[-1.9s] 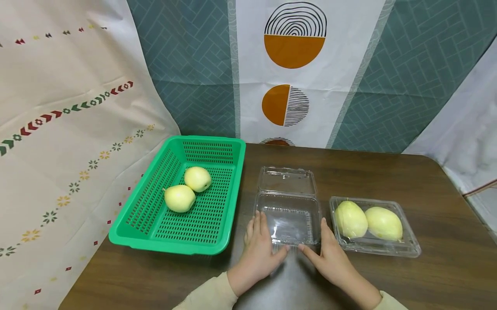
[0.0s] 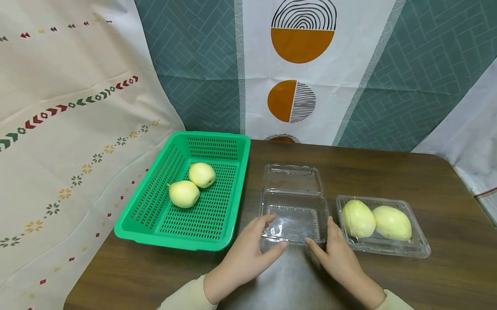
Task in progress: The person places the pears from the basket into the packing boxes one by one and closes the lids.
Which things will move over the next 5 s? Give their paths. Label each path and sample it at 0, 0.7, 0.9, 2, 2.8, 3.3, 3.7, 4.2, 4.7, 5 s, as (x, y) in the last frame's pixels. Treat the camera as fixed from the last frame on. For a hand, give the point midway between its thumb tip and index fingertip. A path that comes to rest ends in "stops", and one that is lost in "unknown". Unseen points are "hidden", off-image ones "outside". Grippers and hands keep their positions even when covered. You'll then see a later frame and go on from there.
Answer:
left hand: (278, 230) (253, 214) (247, 205) (213, 152) (207, 155) (204, 162) (200, 168) stops

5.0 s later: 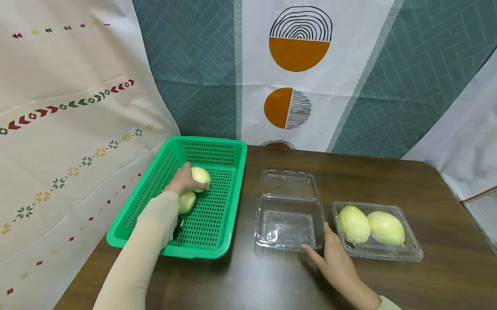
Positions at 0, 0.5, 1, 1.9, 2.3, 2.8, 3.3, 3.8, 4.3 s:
pale yellow pear: (197, 179) (198, 178) (197, 175) (202, 170) (207, 168) (213, 167) (218, 166) (223, 166) (228, 166)
left hand: (197, 176) (195, 174) (194, 171) (201, 167) (205, 165) (211, 165) (216, 165) (222, 164) (227, 164)

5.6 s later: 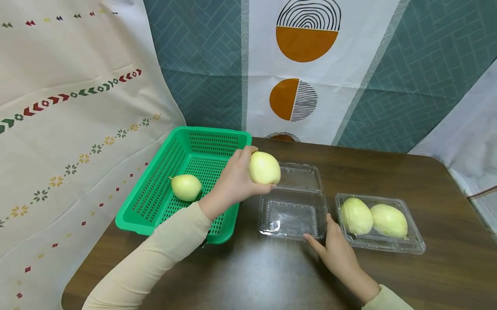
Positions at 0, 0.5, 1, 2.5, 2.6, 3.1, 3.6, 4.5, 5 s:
pale yellow pear: (264, 170) (281, 177) (293, 183) (308, 208) (308, 208) (303, 208) (308, 211) (309, 216) (308, 217)
left hand: (264, 169) (280, 177) (293, 183) (308, 209) (308, 209) (304, 209) (307, 212) (310, 217) (311, 216)

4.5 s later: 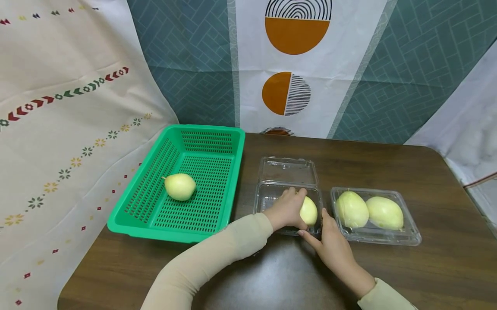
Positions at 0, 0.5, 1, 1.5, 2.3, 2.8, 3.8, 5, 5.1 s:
left hand: (305, 212) (306, 212) (309, 213) (314, 207) (319, 194) (308, 174) (259, 147) (210, 149) (207, 151)

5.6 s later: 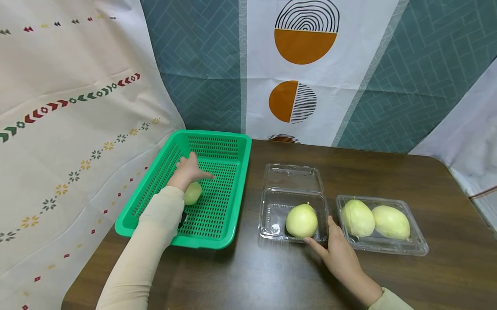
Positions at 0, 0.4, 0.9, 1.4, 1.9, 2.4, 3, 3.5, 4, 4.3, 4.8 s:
pale yellow pear: (188, 192) (188, 192) (188, 192) (188, 192) (190, 191) (191, 187) (194, 176) (198, 171) (202, 170) (207, 169) (219, 168)
left hand: (201, 164) (196, 172) (195, 185) (193, 190) (193, 188) (194, 182) (196, 168) (200, 163) (202, 161) (209, 161) (221, 160)

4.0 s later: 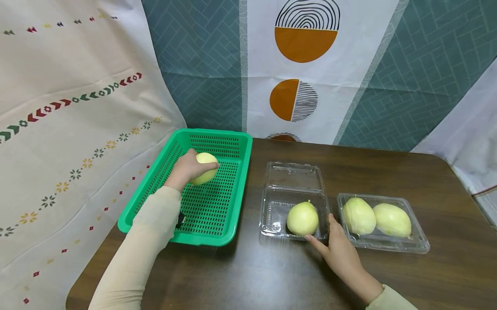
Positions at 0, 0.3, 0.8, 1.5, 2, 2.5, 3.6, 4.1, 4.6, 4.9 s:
pale yellow pear: (203, 168) (208, 167) (219, 166) (236, 165) (249, 167) (261, 172) (278, 186) (281, 195) (284, 200) (285, 205)
left hand: (204, 159) (211, 159) (222, 158) (239, 159) (251, 160) (264, 165) (280, 178) (284, 186) (286, 192) (286, 196)

